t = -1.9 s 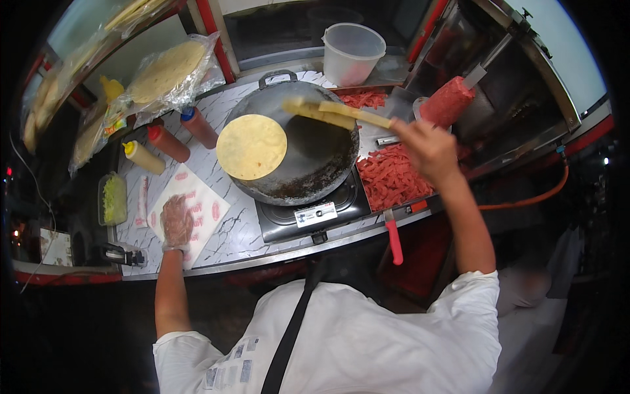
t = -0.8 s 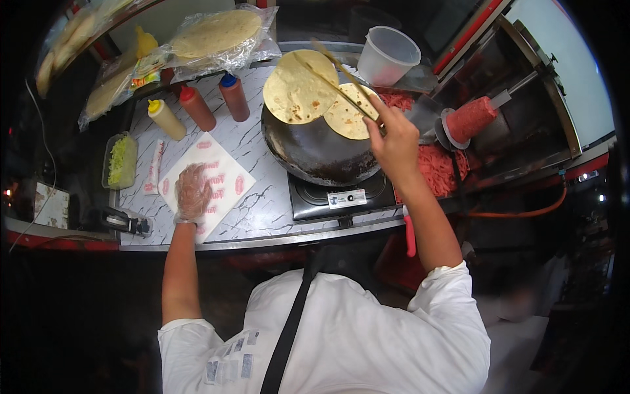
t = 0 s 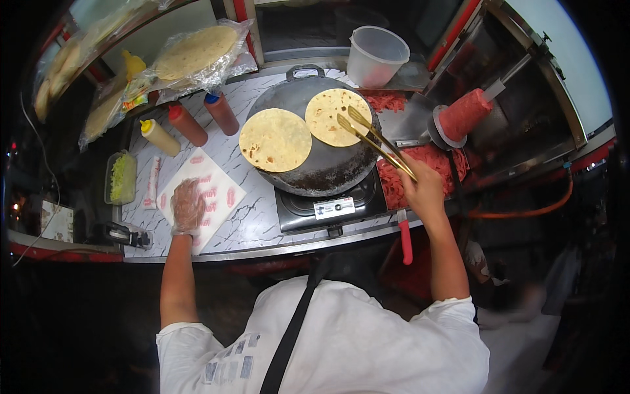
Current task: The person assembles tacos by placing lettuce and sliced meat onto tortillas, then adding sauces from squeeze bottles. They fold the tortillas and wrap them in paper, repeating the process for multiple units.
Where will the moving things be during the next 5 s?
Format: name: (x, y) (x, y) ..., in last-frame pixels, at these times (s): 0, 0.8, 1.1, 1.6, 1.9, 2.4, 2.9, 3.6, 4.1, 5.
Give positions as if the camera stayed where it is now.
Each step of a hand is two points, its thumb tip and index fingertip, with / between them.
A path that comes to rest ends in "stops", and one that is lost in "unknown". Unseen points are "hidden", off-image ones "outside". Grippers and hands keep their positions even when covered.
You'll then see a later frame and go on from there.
gold metal tongs: (377, 145) (418, 140) (398, 127) (418, 119) (399, 124) (373, 138) (327, 148) (376, 156) (376, 155) (379, 160)
right hand: (398, 171)/(400, 152) (432, 167)/(432, 150) (409, 143)/(403, 131) (433, 141)/(430, 123) (419, 152)/(419, 133) (399, 165)/(397, 148) (355, 172)/(353, 153) (400, 184)/(402, 165) stops

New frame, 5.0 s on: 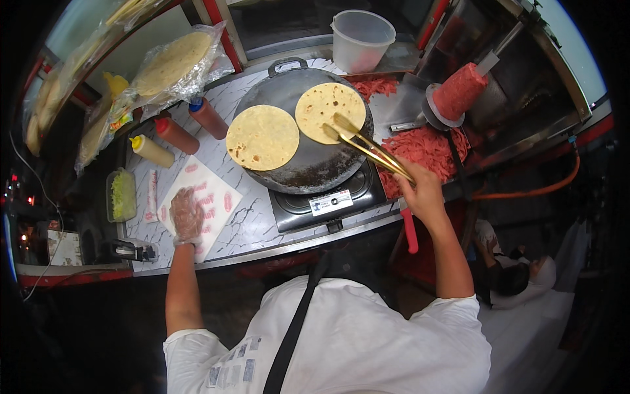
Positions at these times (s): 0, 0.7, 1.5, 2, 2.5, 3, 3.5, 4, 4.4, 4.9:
gold metal tongs: (372, 149) (413, 187) (331, 176) (380, 142) (359, 140) (251, 168) (322, 158) (378, 182) (353, 118) (370, 146)
small tortilla with dark spots: (330, 113) (330, 113) (330, 113) (330, 113) (326, 110) (213, 150) (194, 203) stops
small pale tortilla with browned edge: (262, 137) (262, 137) (262, 137) (262, 137) (262, 137) (262, 137) (278, 131) (302, 138) (306, 116) (316, 116)
left hand: (197, 205)/(190, 188) (198, 205)/(190, 189) (197, 205)/(189, 189) (197, 205)/(190, 189) (200, 205)/(192, 188) (196, 198)/(197, 189) (189, 196)/(188, 192) (189, 193)/(177, 179) (178, 212)/(174, 203) (213, 299)/(215, 300)
right hand: (398, 175)/(399, 153) (458, 194)/(437, 177) (396, 188)/(369, 173) (420, 164)/(414, 143) (412, 162)/(394, 144) (295, 203)/(274, 175) (350, 191)/(355, 174) (412, 224)/(411, 202) (407, 154)/(391, 132) (410, 177)/(403, 153)

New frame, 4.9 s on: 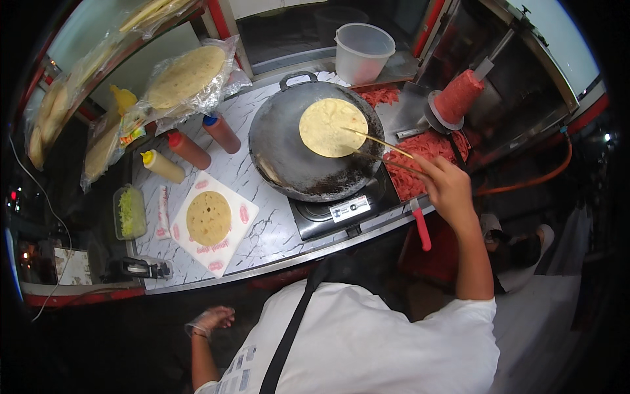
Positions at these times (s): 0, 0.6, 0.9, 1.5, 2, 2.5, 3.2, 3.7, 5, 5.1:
gold metal tongs: (384, 153) (378, 100) (370, 152) (367, 167) (339, 163) (285, 197) (235, 223) (239, 222) (254, 230) (261, 231)
small pale tortilla with browned edge: (333, 127) (329, 97) (313, 125) stops
handful of shredded lettuce: hidden hidden hidden hidden (113, 205) (189, 210) (210, 218) stops
left hand: (230, 314)/(231, 314) (220, 309)/(220, 308) (194, 311)/(200, 312) (133, 208)/(138, 200) (112, 211)/(114, 205) (183, 220)/(185, 207) (191, 217)/(192, 208) (174, 218)/(174, 211) (200, 212)/(200, 205) (200, 214)/(201, 206)
right hand: (422, 178)/(415, 157) (402, 144)/(406, 123) (390, 180)/(394, 163) (388, 202)/(394, 183) (368, 204)/(372, 180) (322, 238)/(322, 211) (262, 246)/(258, 231) (267, 243)/(263, 227) (281, 256)/(282, 236) (286, 258)/(288, 238)

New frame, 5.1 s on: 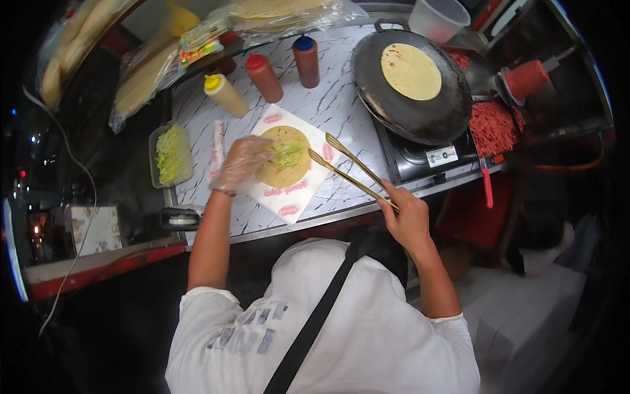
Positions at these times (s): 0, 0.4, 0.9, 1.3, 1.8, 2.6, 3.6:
gold metal tongs: (354, 170) (488, 114) (466, 74) (483, 77) (444, 91) (333, 163) (337, 166)
portion of sliced red meat: hidden hidden (460, 58) (471, 55) (401, 65) (282, 168) (282, 168)
left hand: (269, 152)/(269, 143) (271, 166)/(266, 147) (259, 182)/(245, 162) (254, 201)/(235, 183) (249, 190)/(240, 176) (273, 171)/(273, 156) (267, 176)/(264, 157)
right hand: (381, 201)/(384, 179) (495, 152)/(501, 139) (473, 91)/(475, 91) (490, 97)/(491, 90) (482, 125)/(477, 108) (366, 185)/(360, 169) (375, 186)/(370, 169)

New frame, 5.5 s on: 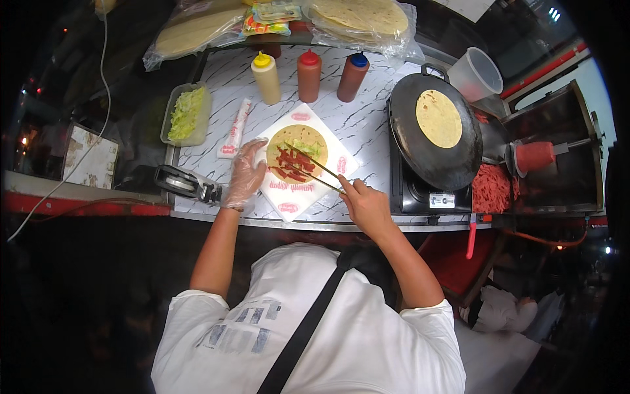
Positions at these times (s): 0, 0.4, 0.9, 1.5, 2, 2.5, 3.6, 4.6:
gold metal tongs: (315, 169) (456, 147) (488, 186) (510, 141) (472, 152) (489, 194) (477, 197) (477, 197)
blue-capped sauce bottle: (352, 77) (352, 77) (352, 77) (352, 77) (352, 77) (352, 77) (331, 116) (338, 105)
left hand: (264, 163)/(266, 143) (287, 178)/(288, 150) (272, 174)/(273, 154) (268, 229)/(267, 217) (237, 275)/(233, 275) (234, 257)/(232, 259) (217, 279)/(217, 279) (209, 270)/(210, 268)
right hand: (347, 196)/(344, 177) (458, 193)/(467, 176) (500, 212)/(500, 195) (515, 174)/(520, 160) (480, 194)/(485, 180) (493, 214)/(499, 209) (343, 140)/(360, 120) (362, 86)/(365, 89)

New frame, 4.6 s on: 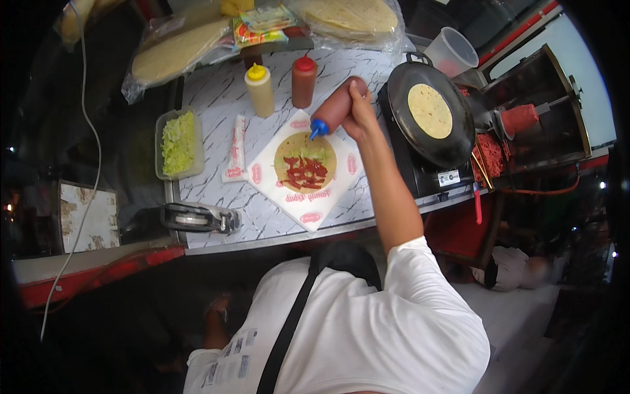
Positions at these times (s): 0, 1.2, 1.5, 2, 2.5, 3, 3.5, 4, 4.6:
blue-capped sauce bottle: (337, 106) (340, 74) stops
red-capped sauce bottle: (303, 82) (381, 143) (360, 145) (376, 136) (368, 136) (350, 141) (355, 131) (382, 119) (310, 74)
left hand: (229, 296)/(229, 295) (231, 288)/(230, 285) (230, 281)/(229, 278) (236, 293)/(233, 293) (234, 281)/(233, 280) (236, 290)/(237, 290) (237, 287)/(236, 285) (232, 280)/(232, 280) (233, 294)/(232, 296)
right hand: (354, 84)/(355, 86) (378, 139)/(384, 112) (360, 147)/(373, 117) (374, 142)/(384, 120) (373, 136)/(382, 115) (356, 136)/(367, 113) (351, 136)/(363, 111) (380, 121)/(396, 87) (323, 75)/(311, 71)

